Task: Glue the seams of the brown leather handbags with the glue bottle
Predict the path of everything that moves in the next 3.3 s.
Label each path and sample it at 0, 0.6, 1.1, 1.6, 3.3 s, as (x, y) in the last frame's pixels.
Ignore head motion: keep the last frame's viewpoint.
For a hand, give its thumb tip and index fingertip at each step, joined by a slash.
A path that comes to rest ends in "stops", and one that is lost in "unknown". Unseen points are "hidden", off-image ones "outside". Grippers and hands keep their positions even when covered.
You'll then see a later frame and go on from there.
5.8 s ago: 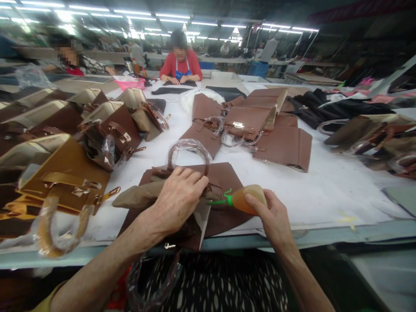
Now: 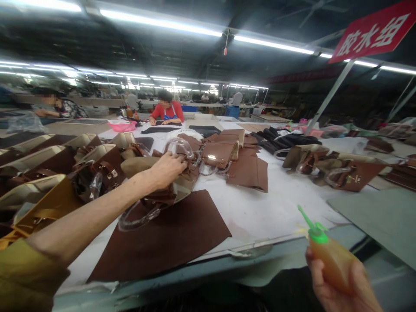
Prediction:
amber glue bottle with green nozzle: (332, 258) (286, 209) (221, 164) (212, 172) (201, 180)
brown leather handbag with olive lining: (162, 180) (174, 203) (183, 223) (155, 233) hidden
right hand: (351, 261)/(331, 249) (300, 203)/(275, 199) (232, 156)/(215, 164) (222, 163)/(204, 170) (208, 169)/(197, 175)

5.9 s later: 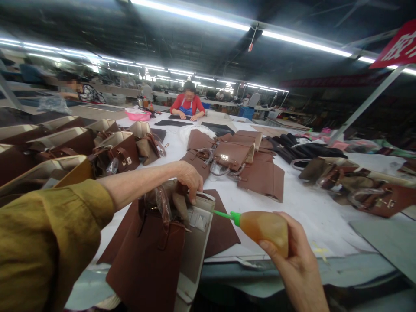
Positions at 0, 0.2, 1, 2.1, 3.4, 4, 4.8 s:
amber glue bottle with green nozzle: (262, 229) (262, 224) (259, 225) (255, 260) (254, 268) (237, 228) (232, 234)
brown leather handbag with olive lining: (166, 243) (166, 243) (165, 247) (165, 250) (173, 218) (170, 213) (161, 228)
left hand: (193, 208)/(194, 207) (194, 208)/(195, 207) (192, 207)/(195, 208) (195, 210)/(198, 209) (192, 189)/(196, 186) (190, 200)/(191, 195) (182, 211)/(186, 207)
right hand: (263, 237)/(276, 216) (263, 233)/(275, 213) (262, 227)/(266, 216) (255, 269)/(261, 245) (259, 265)/(252, 256) (239, 227)/(242, 222) (233, 231)/(236, 225)

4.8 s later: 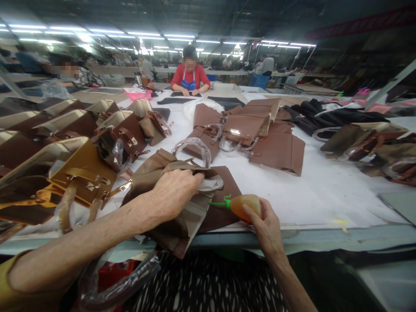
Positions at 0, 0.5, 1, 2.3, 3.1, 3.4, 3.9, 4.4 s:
amber glue bottle with green nozzle: (244, 207) (243, 210) (245, 214) (242, 222) (241, 229) (240, 224) (241, 225) (239, 236)
brown leather handbag with olive lining: (170, 204) (169, 209) (168, 214) (167, 219) stops
left hand: (191, 187)/(195, 183) (189, 194)/(193, 188) (183, 200)/(191, 193) (179, 208)/(190, 200) (182, 208)/(191, 200) stops
right hand: (246, 205)/(249, 199) (244, 207)/(248, 202) (246, 211)/(249, 208) (242, 219)/(246, 212) (242, 224)/(244, 219) (243, 219)/(244, 215) (243, 222)/(246, 216) (240, 232)/(240, 226)

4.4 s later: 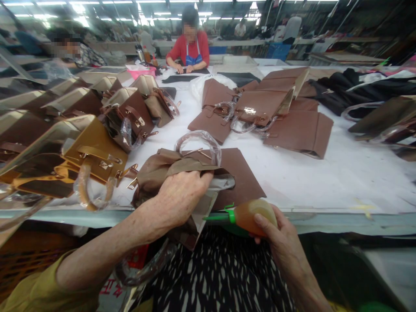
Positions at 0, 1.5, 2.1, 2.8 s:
amber glue bottle with green nozzle: (254, 217) (254, 238) (249, 249) (258, 233)
right hand: (256, 213)/(254, 207) (259, 232)/(249, 231) (256, 240)/(244, 242) (262, 231)/(265, 222)

